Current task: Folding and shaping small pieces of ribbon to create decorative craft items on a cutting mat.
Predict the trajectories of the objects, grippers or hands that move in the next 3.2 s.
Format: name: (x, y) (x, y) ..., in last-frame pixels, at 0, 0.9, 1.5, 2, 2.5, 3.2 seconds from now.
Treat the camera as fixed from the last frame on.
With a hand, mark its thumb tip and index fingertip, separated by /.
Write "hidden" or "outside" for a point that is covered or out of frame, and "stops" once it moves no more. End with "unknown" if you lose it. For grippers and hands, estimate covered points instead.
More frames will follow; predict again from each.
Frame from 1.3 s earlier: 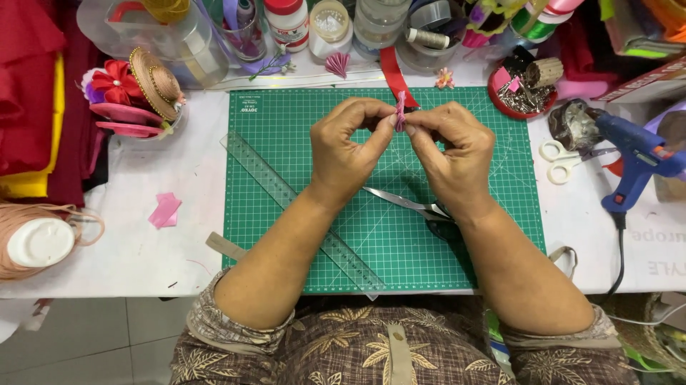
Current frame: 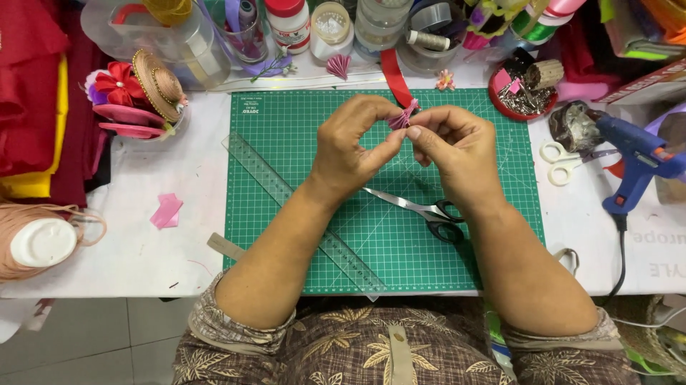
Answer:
folded pink ribbon piece: (404, 117) (406, 107) (411, 111) (406, 133) (411, 130) (422, 160)
sewing needle with thread: hidden (401, 125) hidden hidden hidden (446, 111)
left hand: (405, 127)/(402, 115) (397, 119)/(396, 114) (403, 125)/(399, 122) (403, 133)/(403, 130) (405, 133)/(407, 128) (416, 156)/(414, 160)
right hand: (408, 129)/(410, 122) (397, 137)/(403, 116) (400, 129)/(406, 119) (407, 126)/(408, 111) (407, 125)/(414, 111) (458, 91)/(457, 98)

